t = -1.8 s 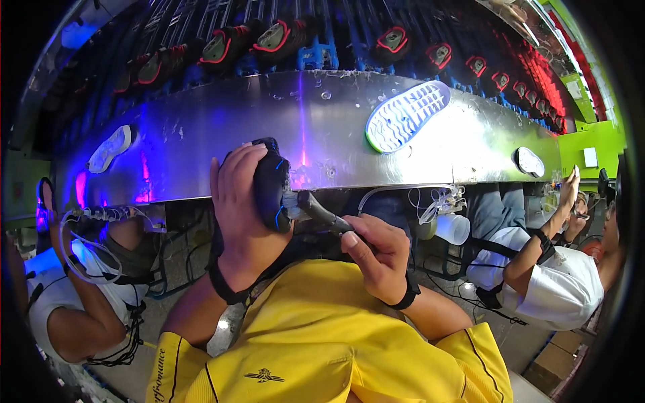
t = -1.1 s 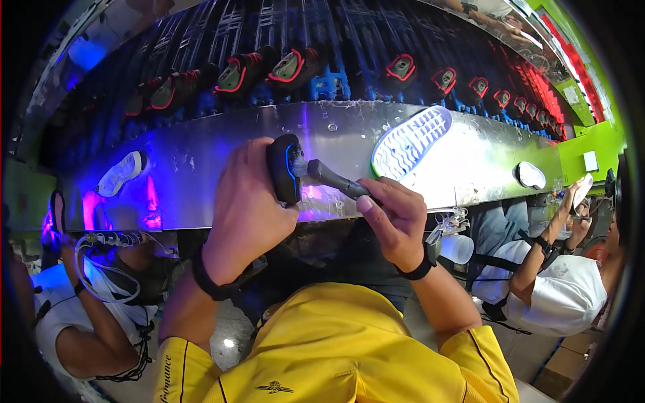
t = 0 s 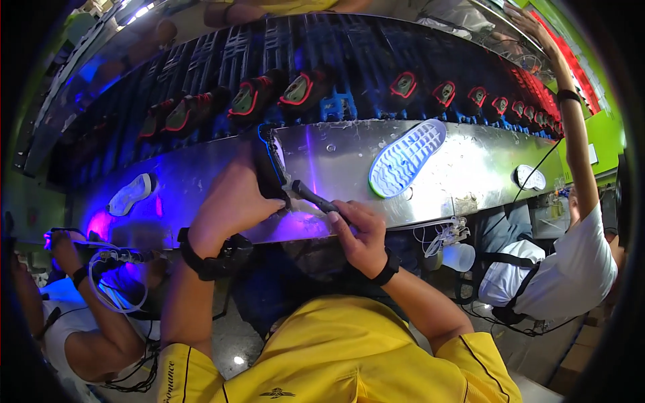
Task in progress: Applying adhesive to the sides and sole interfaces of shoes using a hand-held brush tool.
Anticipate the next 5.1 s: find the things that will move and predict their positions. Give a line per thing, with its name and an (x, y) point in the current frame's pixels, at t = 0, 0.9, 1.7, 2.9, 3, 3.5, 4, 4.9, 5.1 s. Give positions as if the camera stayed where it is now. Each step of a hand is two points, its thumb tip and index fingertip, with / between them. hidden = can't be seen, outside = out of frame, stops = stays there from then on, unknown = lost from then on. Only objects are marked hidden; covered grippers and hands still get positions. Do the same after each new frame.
black adhesive brush: (316, 199) (347, 238) (350, 231) (385, 193) (386, 193) (392, 201) (402, 204) (401, 152) (432, 143)
black shoe with red trim: (269, 163) (281, 226) (298, 230) (320, 210) (320, 212) (325, 224) (339, 231) (337, 186) (343, 182)
left hand: (278, 200)/(263, 148) (277, 230)/(264, 173) (288, 235)/(277, 169) (270, 194)/(310, 208) (275, 199)/(315, 214) (301, 225)/(333, 240) (304, 223)/(339, 231) (299, 184)/(288, 153) (308, 174)/(293, 142)
right hand: (332, 215)/(332, 206) (367, 251)/(365, 243) (382, 245)/(379, 233) (426, 203)/(429, 180) (426, 201)/(429, 178) (418, 210)/(417, 189) (422, 214)/(419, 204) (356, 212)/(398, 166) (406, 185)/(421, 156)

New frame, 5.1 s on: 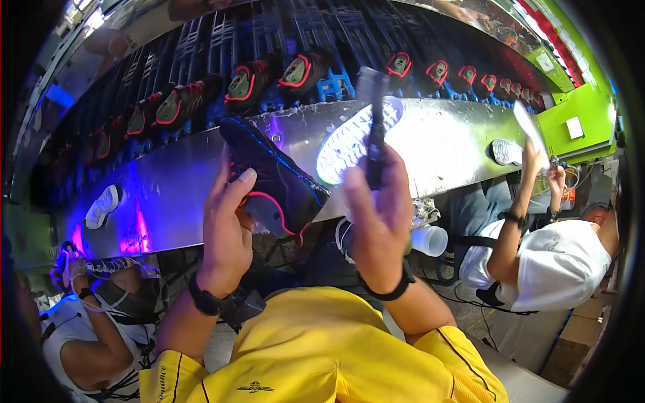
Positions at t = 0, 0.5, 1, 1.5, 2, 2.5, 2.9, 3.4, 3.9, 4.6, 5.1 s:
black adhesive brush: (376, 126) (414, 164) (410, 172) (410, 181) (400, 193) (355, 190) (320, 188) (284, 192) (277, 225) (296, 239) (307, 187)
black shoe with red trim: (272, 179) (374, 56) (377, 71) stops
black shoe with red trim: (248, 82) (261, 66) (269, 57) (234, 132) (298, 231) (219, 203) (222, 178) (237, 228) (236, 231) (248, 215) (262, 181)
left hand: (247, 171)/(238, 139) (353, 74)/(350, 45) (292, 64)/(289, 55) (233, 143)/(240, 108) (277, 241)/(296, 219) (202, 210)/(209, 178) (249, 198)/(223, 154) (253, 239)/(235, 214) (249, 236)/(234, 213) (261, 220)/(246, 184) (259, 199)/(256, 153)
right hand: (345, 175)/(367, 141) (404, 196)/(409, 178) (401, 202)/(408, 183) (400, 217)/(408, 195) (386, 231)/(395, 207) (358, 225)/(364, 208) (333, 209)/(335, 200) (299, 205)/(300, 215) (300, 236)/(291, 241) (319, 257)/(315, 246) (340, 205)/(336, 188)

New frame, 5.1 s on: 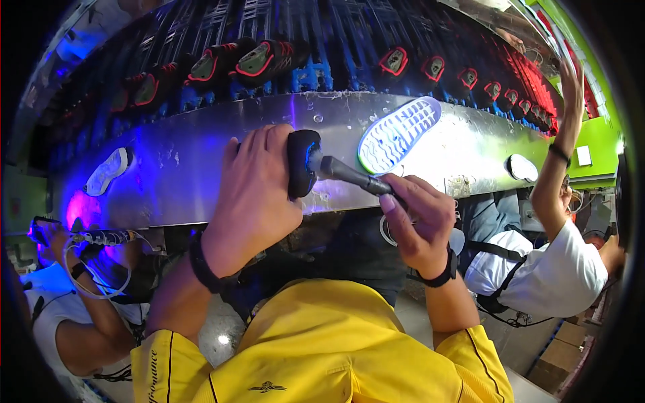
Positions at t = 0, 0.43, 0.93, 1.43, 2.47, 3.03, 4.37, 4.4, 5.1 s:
black adhesive brush: (349, 175) (321, 156) (315, 174) (325, 195) (354, 213) (374, 177) (446, 162) (448, 162) (422, 172)
black shoe with red trim: (300, 163) (276, 125) (251, 132) (273, 214) (276, 193) (302, 198) (401, 75) (406, 64) (399, 61)
black shoe with red trim: (209, 64) (209, 64) (209, 64) (209, 64) (209, 64) (209, 64) (209, 64) (209, 64) (243, 54)
left hand: (286, 183)/(293, 130) (277, 164)/(273, 117) (260, 168)/(235, 97) (275, 223)/(250, 149) (247, 173)/(248, 138) (253, 173)/(296, 189) (376, 86)/(371, 58) (380, 80)/(377, 48) (259, 62)/(256, 42)
right hand: (384, 199)/(381, 180) (342, 178)/(337, 162) (333, 196)/(332, 186) (355, 215)/(351, 203) (396, 236)/(392, 221) (419, 195)/(418, 172) (458, 181)/(439, 180) (459, 181)/(440, 180) (435, 182)/(419, 182)

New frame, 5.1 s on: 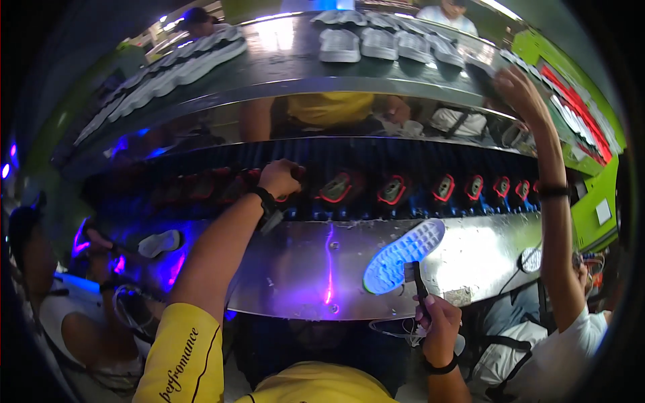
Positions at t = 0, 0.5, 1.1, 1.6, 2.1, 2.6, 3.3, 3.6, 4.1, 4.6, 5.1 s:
black adhesive brush: (420, 289) (376, 295) (324, 291) (311, 306) (313, 328) (334, 314) (314, 280) (317, 285) (325, 281) (324, 307) (322, 311)
black shoe with red trim: (287, 181) (267, 233) (278, 310) (275, 314) (280, 308) (302, 295) (281, 254) (280, 252) (285, 294) (280, 304) (280, 299)
left hand: (301, 187)/(300, 167) (268, 239)/(260, 216) (286, 317)/(273, 293) (286, 322)/(270, 302) (291, 316)/(280, 291) (298, 302)/(295, 273) (289, 279)/(280, 242) (283, 277)/(275, 233) (285, 316)/(269, 255) (280, 324)/(272, 264) (270, 303)/(273, 259)
right hand: (430, 298)/(418, 298) (387, 311)/(382, 317) (336, 303)/(334, 312) (325, 319)/(319, 325) (327, 343)/(325, 339) (355, 333)/(354, 322) (328, 296)/(327, 287) (329, 300)/(331, 292) (342, 300)/(342, 293) (343, 324)/(343, 313) (346, 328)/(344, 318)

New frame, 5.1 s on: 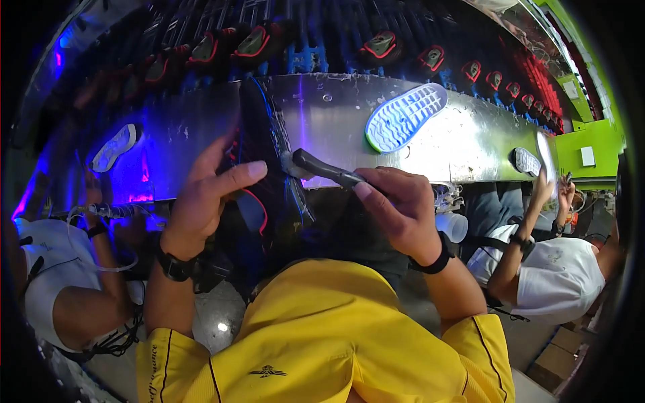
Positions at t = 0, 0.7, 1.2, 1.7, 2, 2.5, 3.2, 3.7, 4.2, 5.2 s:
black adhesive brush: (326, 171) (348, 145) (356, 131) (364, 153) (360, 145) (430, 138) (432, 143) (424, 160) (419, 164) (415, 160)
black shoe with red trim: (270, 161) (279, 155) (284, 158) (297, 167) (320, 167) (377, 26) (374, 40) stops
black shoe with red trim: (208, 47) (208, 47) (208, 47) (208, 47) (208, 47) (208, 47) (234, 43) (256, 109) (302, 164) (336, 182)
left hand: (261, 167)/(254, 115) (242, 129)/(266, 137) (253, 156)/(295, 171) (267, 164)/(310, 187) (288, 174)/(317, 174) (360, 45)/(355, 20) (250, 45)/(257, 25) (247, 134)/(251, 93) (285, 192)/(298, 150) (318, 203)/(334, 166)
right hand: (361, 190)/(355, 178) (397, 162)/(394, 141) (394, 149)/(394, 126) (391, 164)/(386, 151) (388, 163)/(384, 157) (441, 159)/(428, 152) (443, 163)/(429, 156) (435, 177)/(420, 170) (431, 182)/(414, 177) (424, 178)/(410, 172)

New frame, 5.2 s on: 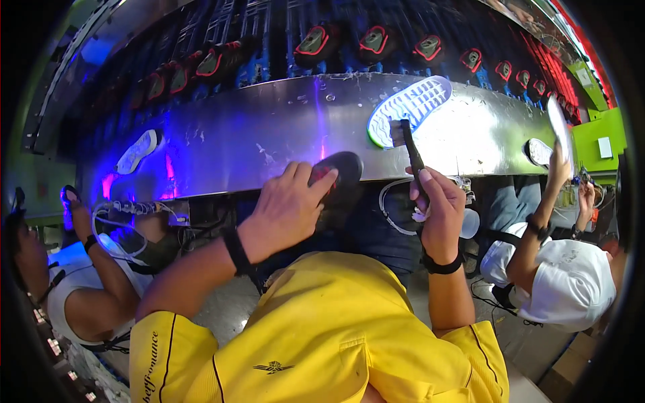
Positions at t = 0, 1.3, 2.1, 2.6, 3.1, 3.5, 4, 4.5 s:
black adhesive brush: (413, 154) (409, 145) (398, 146) (358, 149) (307, 153) (299, 174) (307, 190) (330, 182)
black shoe with red trim: (335, 179) (336, 136) (250, 172) (245, 122) (252, 188) (253, 191) (257, 186) (277, 162)
left hand: (320, 201)/(334, 164) (334, 162)/(338, 125) (227, 164)/(247, 146) (269, 147)/(238, 106) (272, 198)/(254, 173) (270, 200)/(253, 177) (274, 192)/(258, 164) (285, 174)/(270, 131)
right hand: (423, 172)/(409, 167) (419, 165)/(405, 161) (412, 165)/(396, 162) (371, 171)/(368, 165) (324, 168)/(324, 177) (320, 187)/(316, 193) (329, 207)/(325, 203) (351, 203)/(347, 190)

